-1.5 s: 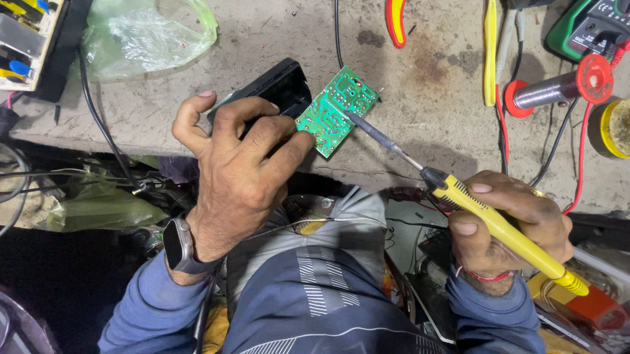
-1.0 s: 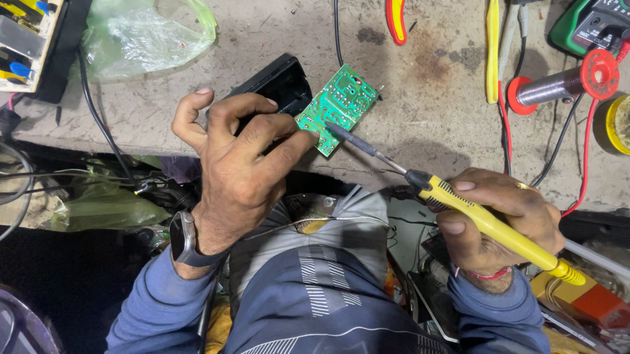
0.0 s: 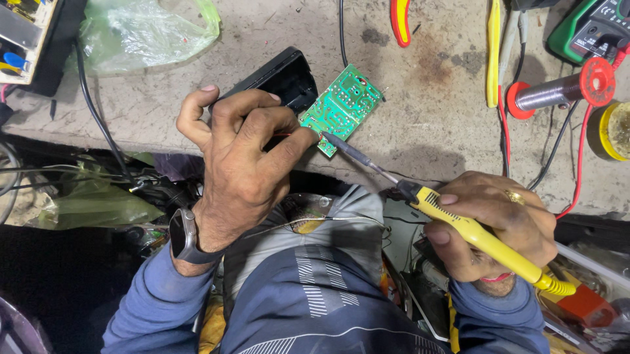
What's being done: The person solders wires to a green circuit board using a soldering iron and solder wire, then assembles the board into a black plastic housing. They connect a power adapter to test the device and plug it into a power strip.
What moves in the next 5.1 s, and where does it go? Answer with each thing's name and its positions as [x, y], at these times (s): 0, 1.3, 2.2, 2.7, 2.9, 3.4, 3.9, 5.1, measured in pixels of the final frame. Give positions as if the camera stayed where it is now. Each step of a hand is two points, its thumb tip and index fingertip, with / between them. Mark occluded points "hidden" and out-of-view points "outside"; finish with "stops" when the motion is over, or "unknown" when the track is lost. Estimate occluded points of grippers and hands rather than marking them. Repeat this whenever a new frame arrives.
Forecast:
yellow soldering iron: [443, 212] [443, 209] [450, 192] hidden hidden hidden [468, 210] [426, 200]
green circuit board: [341, 109] [339, 108] [333, 107] [328, 110] [327, 112] [326, 112] [324, 109] [313, 107]
black plastic housing: [272, 85] [267, 87] [264, 94] [257, 92] [257, 96] [254, 95] stops
left hand: [286, 149]/[308, 135] [289, 146]/[306, 131] [291, 145]/[301, 133] [283, 151]/[295, 137] [283, 151]/[295, 138] [283, 153]/[299, 137] [284, 148]/[291, 138] [276, 149]/[284, 136]
right hand: [436, 219]/[455, 195] [436, 220]/[461, 189] [443, 207]/[467, 181] [502, 226]/[513, 199] [510, 228]/[516, 199] [559, 247]/[554, 210] [484, 221]/[475, 196] [427, 205]/[433, 178]

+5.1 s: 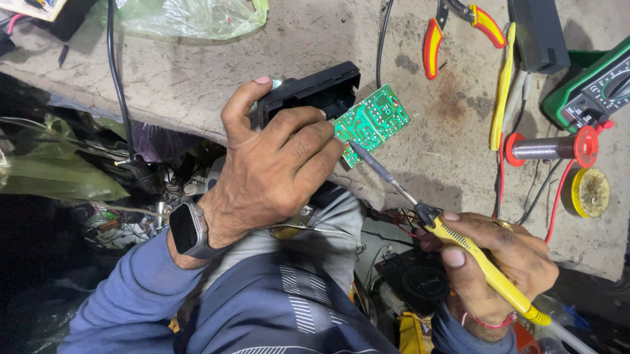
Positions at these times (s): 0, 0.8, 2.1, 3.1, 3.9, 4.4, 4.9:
yellow soldering iron: [449, 234] [449, 232] [449, 239] [448, 237] [459, 236] [482, 234] [508, 211]
left hand: [321, 156]/[332, 146] [327, 153]/[330, 149] [324, 159]/[333, 148] [325, 156]/[335, 150] [324, 152]/[334, 146] [325, 152]/[336, 146] [330, 157]/[345, 148]
right hand: [452, 240]/[457, 215] [454, 239]/[458, 216] [451, 242]/[458, 222] [450, 238]/[454, 217] [463, 242]/[469, 218] [496, 255]/[496, 219] [533, 236]/[523, 207]

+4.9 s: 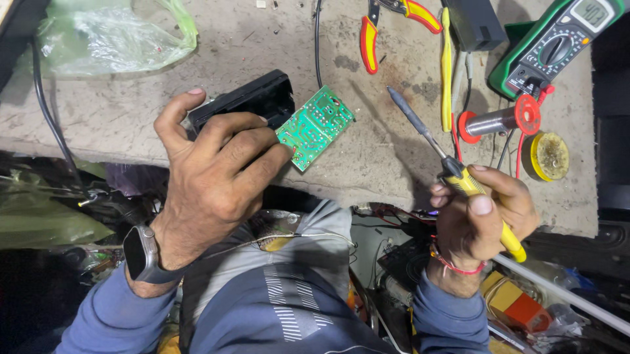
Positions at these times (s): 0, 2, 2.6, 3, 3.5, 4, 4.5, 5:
yellow soldering iron: [463, 181] hidden [586, 178] [602, 149] [535, 217] [532, 216] [596, 229] [590, 181]
red spool of solder wire: [497, 121] [497, 121] [497, 121] [508, 126] [440, 224] [423, 233] [414, 229] [429, 210]
green circuit board: [315, 128] hidden [343, 135] stops
black plastic housing: [244, 105] hidden [273, 117] stops
left hand: [275, 162]/[285, 150] [452, 291]/[478, 256] [434, 294]/[466, 266] [464, 224]/[486, 194] [451, 252]/[457, 204] [439, 258]/[445, 210] [452, 244]/[455, 203] [482, 218]/[491, 199]
right hand: [487, 201]/[477, 175] outside [514, 155]/[606, 156] [510, 129]/[629, 125] [475, 229]/[542, 231] [463, 223]/[530, 229] [516, 227]/[598, 229] [525, 165]/[610, 164]

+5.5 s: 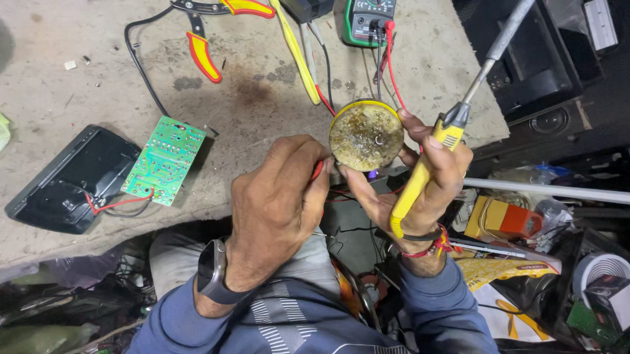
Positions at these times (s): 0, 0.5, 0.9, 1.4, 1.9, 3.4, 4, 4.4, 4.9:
yellow soldering iron: [448, 135] [450, 133] [496, 113] [386, 209] [372, 212] [358, 207] stops
red spool of solder wire: [317, 170] [307, 177] [106, 121] [204, 110] [240, 137] [239, 145] stops
round yellow flux tin: [366, 136] [365, 135] [427, 109] stops
left hand: [325, 168]/[321, 152] [321, 173]/[312, 155] [130, 135]/[112, 110] [207, 134]/[209, 122] [227, 151]/[228, 142] [221, 151]/[220, 145] stops
right hand: [345, 168]/[430, 140] [351, 172]/[439, 143] [446, 123]/[501, 88] [392, 220]/[402, 201] [370, 218]/[386, 203] [353, 210]/[366, 194] [351, 206]/[365, 191] [351, 209]/[365, 195] [348, 211]/[363, 192]

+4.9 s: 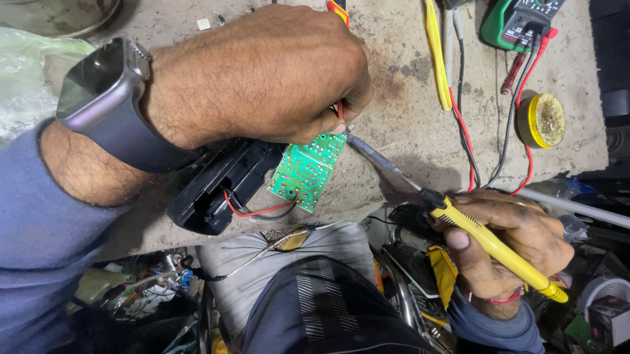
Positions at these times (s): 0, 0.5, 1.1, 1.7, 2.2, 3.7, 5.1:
yellow soldering iron: [458, 216] [455, 219] [454, 217] [452, 217] [452, 217] [479, 199] [488, 179]
right hand: [454, 220]/[467, 201] [455, 221]/[465, 204] [454, 219]/[466, 204] [452, 219]/[465, 203] [454, 223]/[467, 206] [473, 196]/[482, 173] [493, 188]/[495, 160]

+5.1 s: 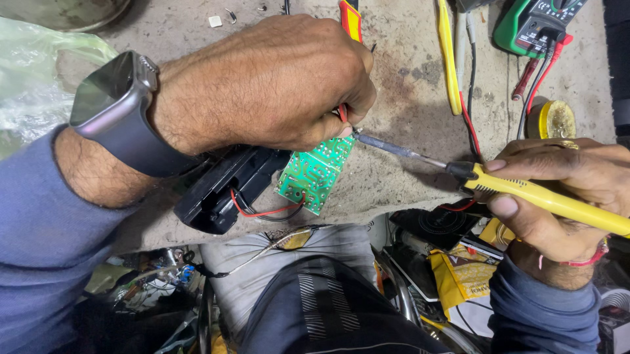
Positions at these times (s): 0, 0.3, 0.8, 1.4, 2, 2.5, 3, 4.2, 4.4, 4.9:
yellow soldering iron: [497, 184] [496, 184] [496, 180] [523, 177] [487, 185] [494, 171] [494, 171] [501, 178] [500, 175] [501, 173]
red spool of solder wire: [342, 112] [339, 107] [337, 105] [339, 96] [337, 113] [341, 114] [341, 114] [348, 93] [348, 74] [342, 32]
left hand: [330, 119]/[335, 113] [333, 114]/[331, 110] [332, 115]/[330, 108] [333, 112]/[338, 97] [327, 114]/[324, 113] [325, 115]/[320, 111] [327, 115]/[322, 112] [339, 102]/[343, 98] [345, 94]/[347, 80] [345, 62]/[355, 36]
right hand: [502, 193]/[504, 164] [498, 191]/[500, 168] [498, 189]/[503, 161] [539, 190]/[535, 166] [495, 196]/[497, 162] [508, 184]/[502, 157] [507, 183]/[502, 159] [505, 189]/[507, 153] stops

